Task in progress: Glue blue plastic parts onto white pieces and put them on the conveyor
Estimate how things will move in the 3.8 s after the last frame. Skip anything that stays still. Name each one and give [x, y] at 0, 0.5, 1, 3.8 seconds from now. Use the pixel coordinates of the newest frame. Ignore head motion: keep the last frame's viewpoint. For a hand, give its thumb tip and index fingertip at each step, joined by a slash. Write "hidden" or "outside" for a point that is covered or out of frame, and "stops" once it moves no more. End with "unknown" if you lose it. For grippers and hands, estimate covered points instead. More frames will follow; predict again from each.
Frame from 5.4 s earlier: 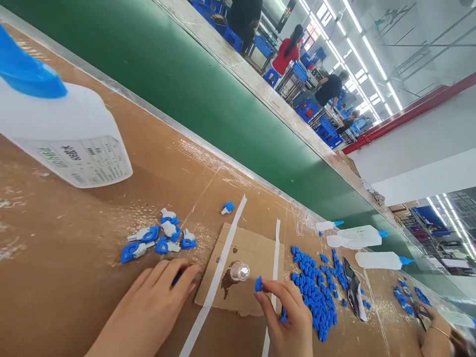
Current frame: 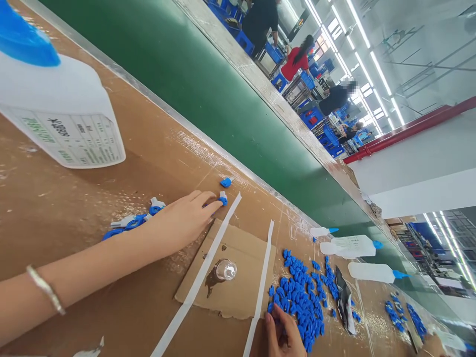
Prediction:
blue and white plastic piece: hidden [145, 223] [159, 279] [224, 194]
left hand: [206, 214]/[217, 212] [148, 234]/[165, 230] [153, 276]/[169, 282] [142, 201]/[166, 215]

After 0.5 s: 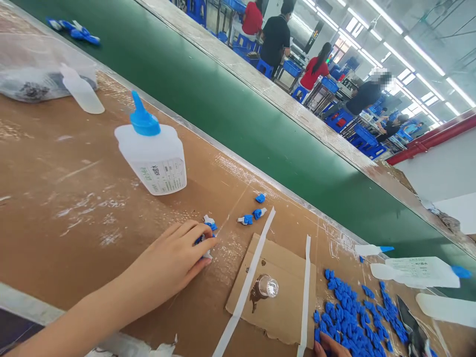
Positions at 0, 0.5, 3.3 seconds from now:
blue and white plastic piece: [201, 241] [212, 292] [260, 213]
left hand: [203, 250]/[215, 247] [207, 289]/[219, 296] [197, 221]/[214, 233]

